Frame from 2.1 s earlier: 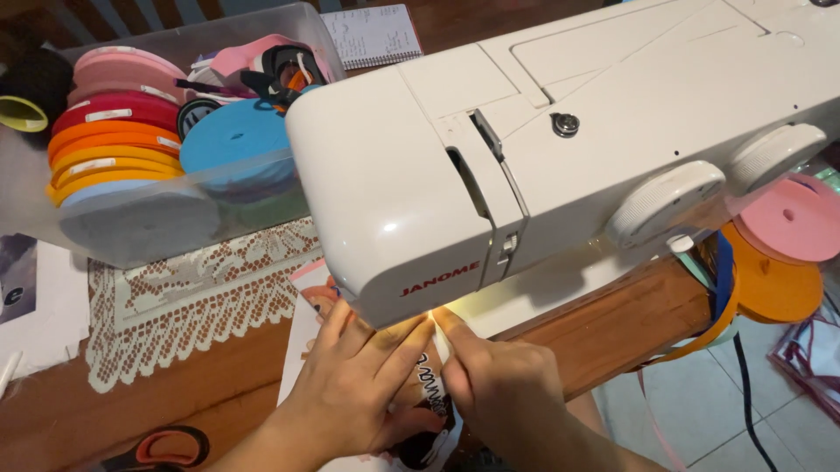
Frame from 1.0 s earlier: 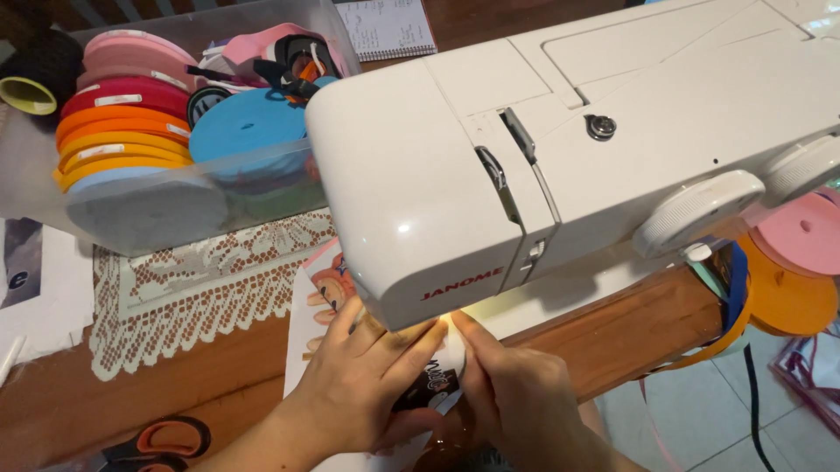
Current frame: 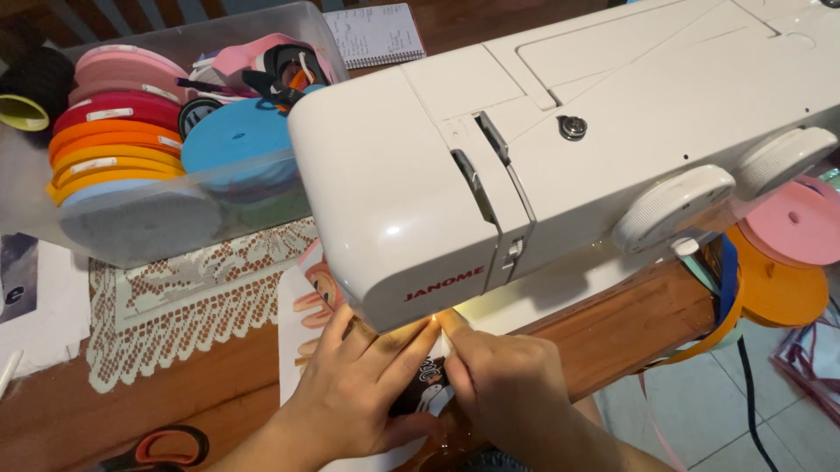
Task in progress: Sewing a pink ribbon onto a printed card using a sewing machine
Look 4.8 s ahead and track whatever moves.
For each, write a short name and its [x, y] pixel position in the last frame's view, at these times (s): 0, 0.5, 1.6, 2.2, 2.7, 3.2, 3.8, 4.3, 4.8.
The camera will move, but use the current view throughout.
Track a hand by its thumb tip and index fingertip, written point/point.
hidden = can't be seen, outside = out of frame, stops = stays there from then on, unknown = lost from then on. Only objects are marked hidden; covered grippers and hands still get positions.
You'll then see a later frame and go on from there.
printed card with cartoon characters: [367, 354] [359, 348] [332, 324] [324, 317] [320, 314] [322, 312] [318, 304] [313, 301] [309, 303]
right hand: [467, 345]/[446, 314] [457, 335]/[469, 356] [461, 362]/[451, 316] [458, 337]/[467, 349] [471, 359]/[455, 316] [475, 371]/[459, 314] [460, 345]/[465, 354] [465, 335]/[476, 352] [463, 360]/[453, 315]

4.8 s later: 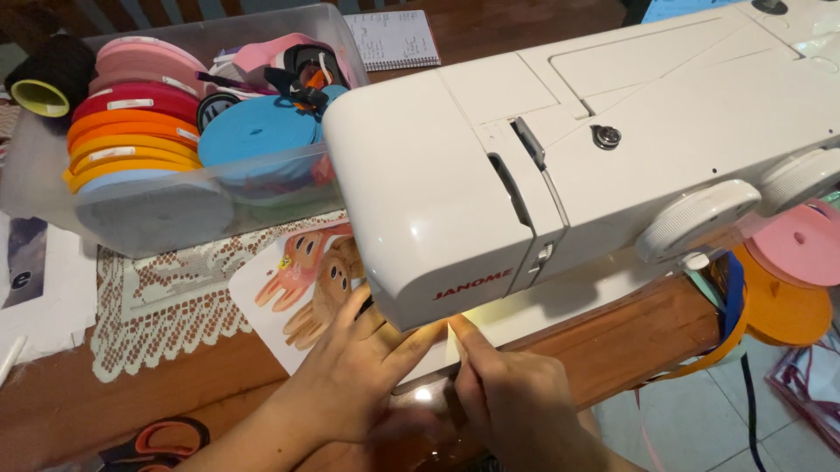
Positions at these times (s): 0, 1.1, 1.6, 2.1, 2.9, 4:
printed card with cartoon characters: [320, 302] [318, 301] [313, 302] [313, 301] [317, 331] [320, 345]
pink ribbon strip: [454, 344] [448, 334] [451, 335] [434, 343] [446, 331] [447, 340]
left hand: [447, 417]/[442, 325] [444, 406]/[433, 325] [453, 422]/[432, 323] [444, 433]/[428, 318] [474, 428]/[433, 321] [454, 444]/[441, 325]
right hand: [469, 365]/[462, 320] [468, 346]/[480, 355] [468, 345]/[475, 357] [445, 358]/[446, 319] [460, 340]/[472, 348] [461, 360]/[455, 311]

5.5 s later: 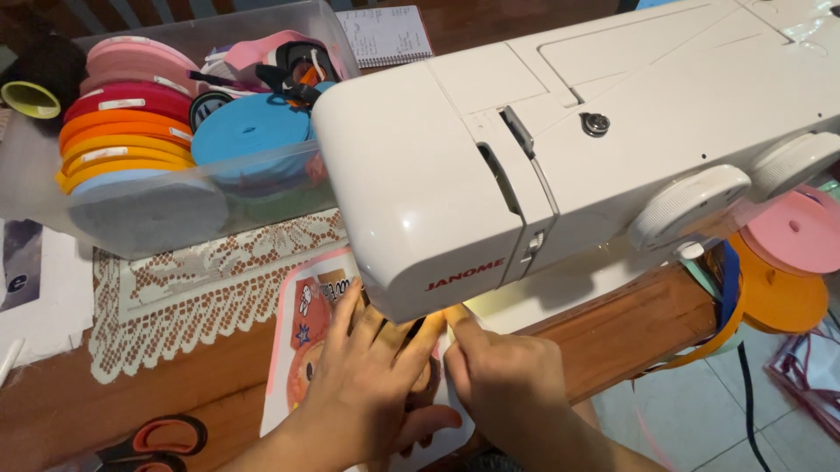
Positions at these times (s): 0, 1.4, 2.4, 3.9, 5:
printed card with cartoon characters: [328, 347] [327, 344] [322, 337] [322, 321] [322, 311]
pink ribbon strip: [446, 336] [448, 338] [453, 329] [684, 447] [665, 431]
right hand: [470, 340]/[464, 325] [464, 361]/[460, 312] [472, 352]/[456, 312] [469, 337]/[474, 329] [469, 364]/[457, 313]

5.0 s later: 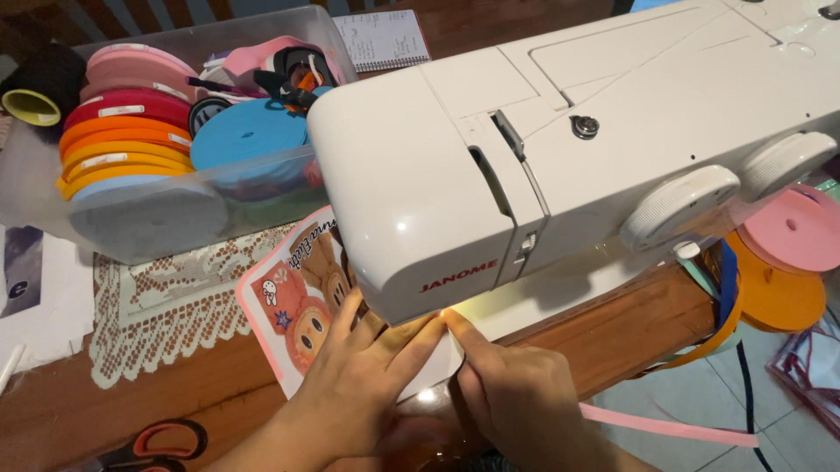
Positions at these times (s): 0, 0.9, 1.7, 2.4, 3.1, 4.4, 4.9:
printed card with cartoon characters: [322, 312] [314, 303] [316, 297] [311, 293] [304, 296] [306, 337] [309, 336]
pink ribbon strip: [663, 427] [662, 415] [658, 414] [657, 406] [638, 422] [641, 425] [645, 420]
left hand: [455, 429]/[441, 322] [448, 412]/[428, 321] [443, 418]/[442, 316] [439, 412]/[426, 323] [436, 423]/[423, 321] [468, 434]/[428, 324] [430, 438]/[425, 320]
right hand: [468, 363]/[456, 313] [472, 339]/[483, 347] [472, 361]/[461, 314] [461, 333]/[473, 344] [435, 384]/[442, 320] [443, 347]/[438, 344] [435, 378]/[456, 372]

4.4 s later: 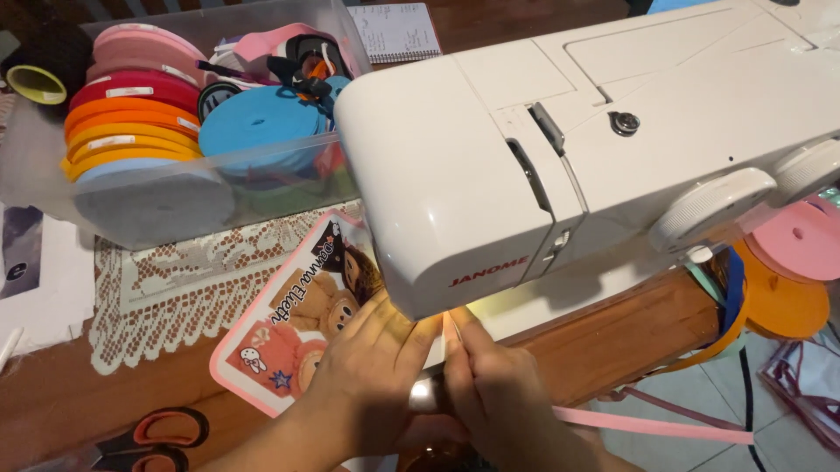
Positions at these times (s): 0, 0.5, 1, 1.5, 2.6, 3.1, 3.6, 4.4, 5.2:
printed card with cartoon characters: [315, 328] [319, 327] [334, 346] [345, 356] [364, 364] [366, 364] [359, 355] [339, 339] [336, 335]
pink ribbon strip: [650, 426] [654, 421] [668, 415] [656, 420] [667, 416] stops
left hand: [476, 430]/[439, 319] [441, 433]/[438, 315] [481, 432]/[453, 320] [442, 421]/[447, 317] [458, 392]/[448, 325] [460, 402]/[450, 331] [458, 394]/[446, 316] [461, 413]/[447, 323] [462, 404]/[448, 316]
right hand: [452, 342]/[446, 340] [443, 374]/[464, 368] [474, 334]/[483, 342] [467, 369]/[456, 322] [483, 348]/[469, 305] [472, 370]/[468, 310] [492, 352]/[489, 383] [482, 338]/[493, 356] [469, 359]/[465, 311]

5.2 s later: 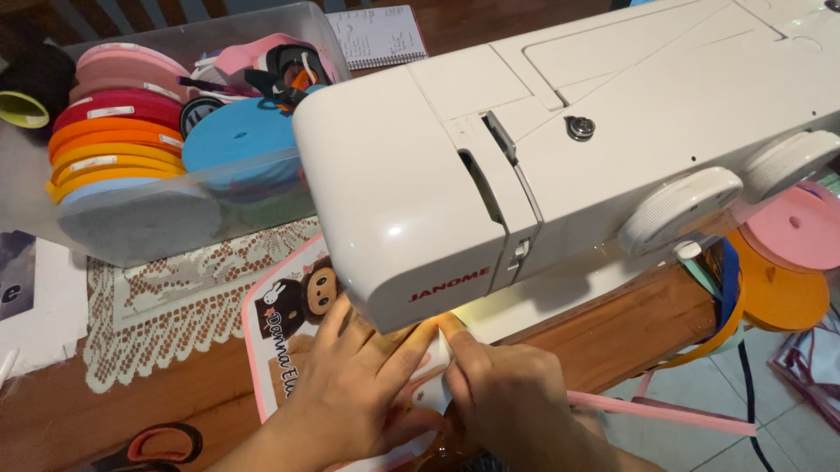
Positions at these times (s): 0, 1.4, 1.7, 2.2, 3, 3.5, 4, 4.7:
printed card with cartoon characters: [322, 346] [317, 330] [317, 329] [316, 318] [311, 313] [312, 312] [312, 306] [305, 305]
left hand: [448, 413]/[432, 323] [445, 429]/[435, 327] [444, 433]/[432, 326] [452, 427]/[437, 326] [450, 418]/[434, 324] [446, 422]/[437, 324] [438, 409]/[430, 318] [439, 417]/[426, 331]
right hand: [460, 364]/[454, 315] [460, 374]/[455, 314] [468, 366]/[453, 312] [462, 337]/[470, 356] [472, 357]/[455, 315] [465, 362]/[453, 315] [469, 339]/[457, 327] [464, 351]/[461, 351]

